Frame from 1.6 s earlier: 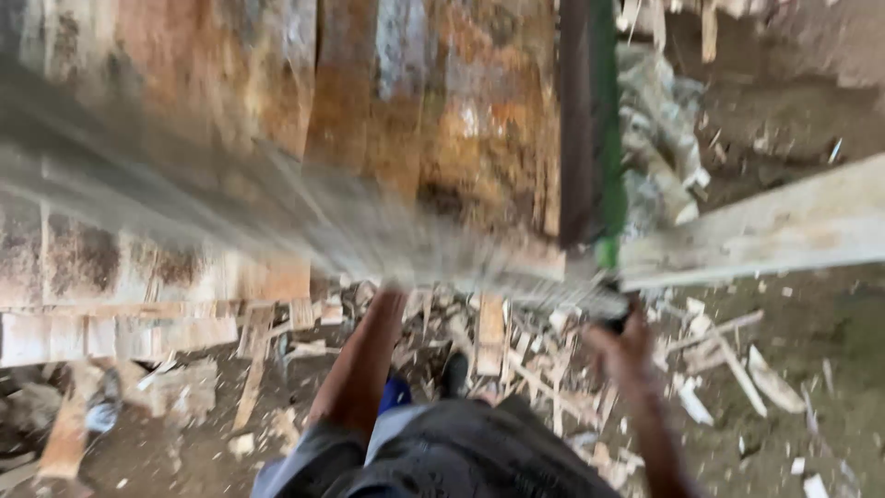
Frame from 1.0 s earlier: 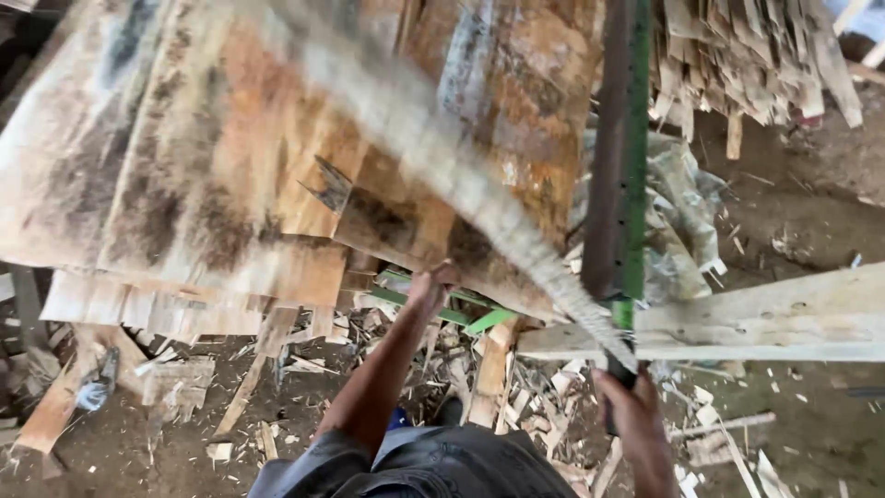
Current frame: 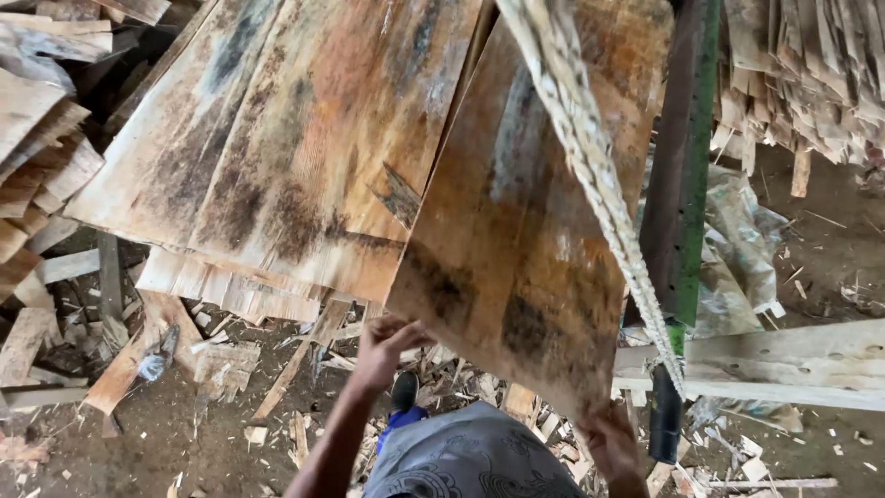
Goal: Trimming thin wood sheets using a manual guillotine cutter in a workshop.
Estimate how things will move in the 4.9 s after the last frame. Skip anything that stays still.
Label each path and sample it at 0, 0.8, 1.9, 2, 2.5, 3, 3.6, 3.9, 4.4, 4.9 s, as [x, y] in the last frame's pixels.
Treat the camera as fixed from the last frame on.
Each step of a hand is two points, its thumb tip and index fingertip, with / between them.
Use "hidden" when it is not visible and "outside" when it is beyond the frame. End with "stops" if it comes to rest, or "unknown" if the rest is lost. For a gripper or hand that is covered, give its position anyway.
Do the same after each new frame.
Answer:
narrow brown veneer sheet with two dark spots: [532, 194] [520, 193] outside stops
small jagged wood scrap: [397, 198] [397, 198] [397, 198] [397, 198] [397, 198] [424, 216] hidden hidden hidden hidden
wide veneer sheet with blue-grey stain: [290, 131] [290, 131] [290, 131] [290, 131] [290, 131] [290, 131] [290, 131] [296, 128] [279, 97] [259, 107]
left hand: [408, 323]/[417, 329] [422, 297]/[403, 292] [163, 300]/[140, 289] [257, 311]/[234, 306] [366, 262]/[332, 235] [415, 301]/[403, 260] [396, 285]/[393, 262] [396, 280]/[396, 257] [360, 272]/[355, 247] [290, 260]/[294, 240]
right hand: [595, 412]/[595, 397] [566, 394]/[563, 379] [357, 292]/[354, 295] [406, 332]/[400, 325] [474, 345]/[475, 331] [471, 247]/[475, 244] [495, 241]/[485, 245] [431, 220]/[420, 230] [389, 213]/[395, 204] [357, 209]/[363, 193]

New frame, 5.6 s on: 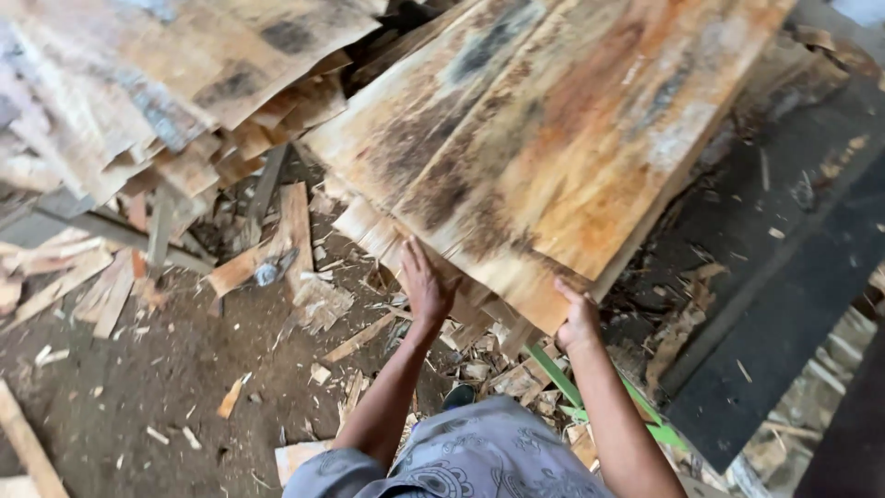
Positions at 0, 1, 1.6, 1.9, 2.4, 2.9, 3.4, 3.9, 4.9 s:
wide veneer sheet with blue-grey stain: [553, 131] [546, 148] [552, 156] [574, 173] [596, 173] [613, 128] [528, 37] outside [335, 41]
veneer sheet with dark knot and split: hidden hidden hidden hidden hidden hidden [557, 192] [566, 189] [577, 196]
left hand: [464, 276]/[408, 239] [354, 178]/[346, 183] [350, 165]/[351, 175] [366, 233]/[372, 240] [504, 334]/[518, 282] [547, 285]/[566, 266] [472, 59]/[481, 67] outside [495, 216]/[497, 185]
right hand: [557, 279]/[558, 274] [599, 343]/[596, 334] [618, 381]/[617, 372] [660, 414]/[656, 399] [728, 413]/[734, 400] [753, 338]/[768, 273] [558, 329]/[592, 326] [559, 348]/[572, 352] [597, 350]/[605, 358]

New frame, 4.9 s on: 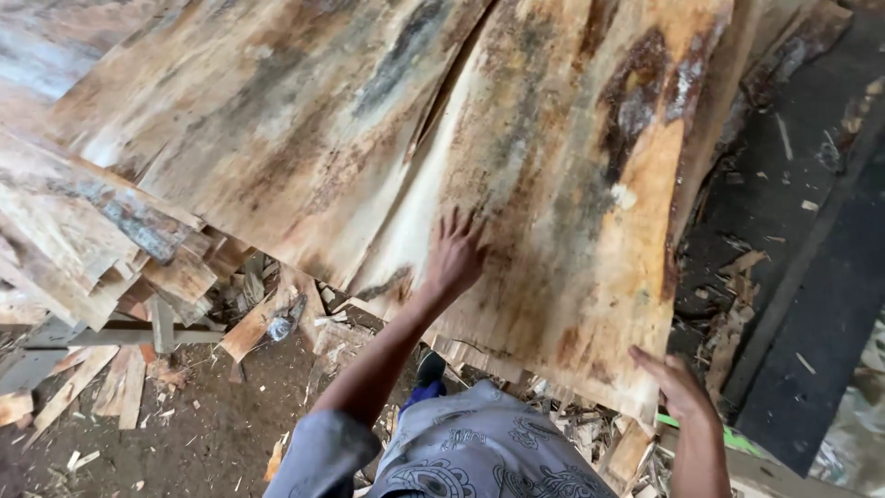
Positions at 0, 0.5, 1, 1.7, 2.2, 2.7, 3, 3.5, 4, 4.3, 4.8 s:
wide veneer sheet with blue-grey stain: [283, 118] [283, 118] [303, 139] [308, 168] [304, 144] [343, 116] [394, 72] [394, 72] [394, 72] [394, 72] [314, 151]
veneer sheet with dark knot and split: [567, 201] [548, 208] [578, 214] [592, 255] [597, 256] [601, 257] [604, 258] [623, 260] [620, 239] [613, 269] [641, 274]
left hand: [491, 243]/[484, 212] [518, 213]/[507, 187] [422, 177]/[425, 158] [426, 168]/[415, 150] [412, 136]/[405, 118] [411, 120]/[403, 108] [439, 221]/[439, 206] [447, 300]/[444, 291] [432, 292]/[417, 282] [449, 310]/[438, 311] [394, 228]/[387, 226]
right hand: [634, 351]/[645, 355] [626, 351]/[659, 364] [674, 365]/[705, 365] [675, 417]/[679, 411] unknown

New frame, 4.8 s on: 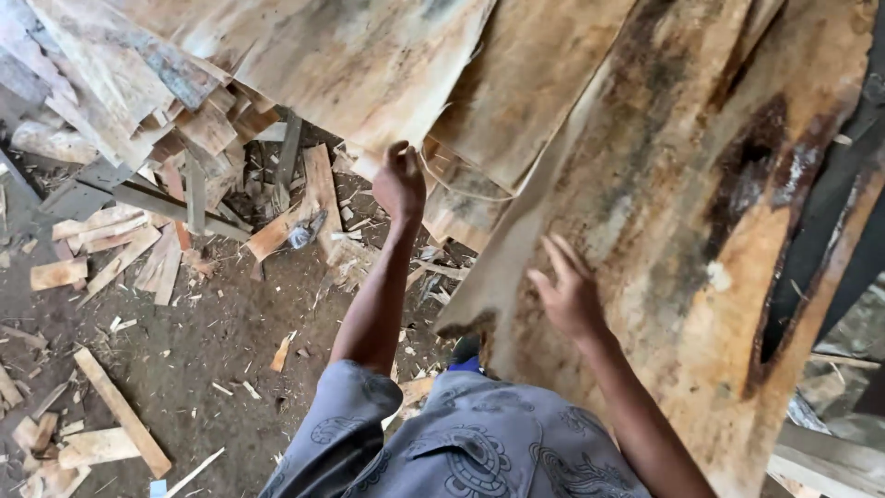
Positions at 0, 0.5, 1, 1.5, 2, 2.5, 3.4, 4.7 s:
wide veneer sheet with blue-grey stain: [353, 55] [347, 54] [647, 17] stops
veneer sheet with dark knot and split: [664, 249] [660, 252] [660, 252] [685, 279] [696, 327] [750, 290] [797, 269] [773, 260]
left hand: [422, 158]/[415, 154] [441, 113]/[435, 131] [484, 171]/[474, 155] [477, 283]/[468, 280] [523, 322]/[501, 316] [563, 263]/[556, 236] [628, 232]/[621, 213] [645, 212]/[641, 206]
right hand: [535, 272]/[550, 239] [469, 203]/[478, 218] [508, 288]/[519, 268] [696, 487]/outside outside outside outside outside

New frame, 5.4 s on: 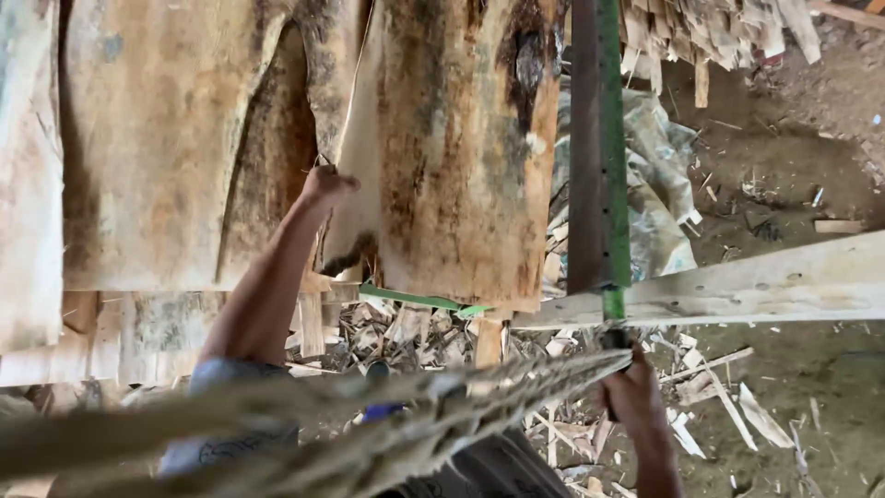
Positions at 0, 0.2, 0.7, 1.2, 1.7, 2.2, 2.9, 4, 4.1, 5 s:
green guillotine blade arm with black handle: [600, 159] [609, 152] [614, 165] [614, 165] [614, 165] [614, 165] [614, 165] [620, 159] [619, 159] [600, 158]
veneer sheet with dark knot and split: [449, 152] [447, 141] [419, 165] [433, 185] [468, 193] [454, 204] [463, 178] [461, 183] [459, 169] [489, 98]
left hand: [355, 184]/[345, 183] [343, 188]/[334, 186] [306, 276]/[300, 270] [316, 280]/[320, 286] [411, 312]/[400, 324] [330, 341]/[362, 329] [351, 319]/[346, 298] [352, 328]/[352, 315] [352, 325]/[352, 311] [354, 233]/[350, 219]
right hand: [602, 361]/[604, 340] [618, 359]/[609, 338] [522, 343]/[525, 333] [505, 321]/[528, 295] [430, 354]/[455, 281] [425, 336]/[443, 301] [554, 343]/[554, 344] [608, 383]/[625, 345] [597, 386]/[623, 329] [596, 375]/[608, 349]

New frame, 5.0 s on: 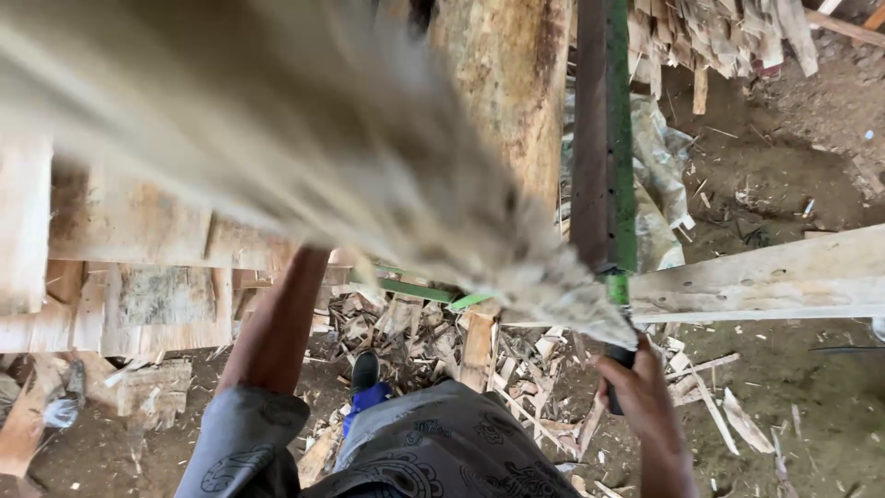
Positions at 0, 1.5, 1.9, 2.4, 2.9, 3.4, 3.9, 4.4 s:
green guillotine blade arm with black handle: [604, 152] [604, 177] [604, 142] [614, 157] [587, 156] [586, 154] [598, 170] [607, 198]
veneer sheet with dark knot and split: [498, 104] [455, 138] [473, 109] [390, 155] [298, 162] [320, 165] [294, 171] [257, 173]
left hand: [364, 225]/[360, 213] [372, 205]/[370, 197] [384, 197]/[379, 178] [243, 201]/[245, 178] [255, 284]/[285, 290] [335, 251]/[351, 255] [288, 251]/[297, 250] [106, 266]/[109, 268]
right hand: [595, 358]/[605, 336] [599, 335]/[606, 325] [577, 336]/[584, 336] [587, 344]/[594, 345] [576, 343]/[585, 341] [571, 342]/[579, 344] [576, 346]/[582, 348] [581, 355]/[595, 325]

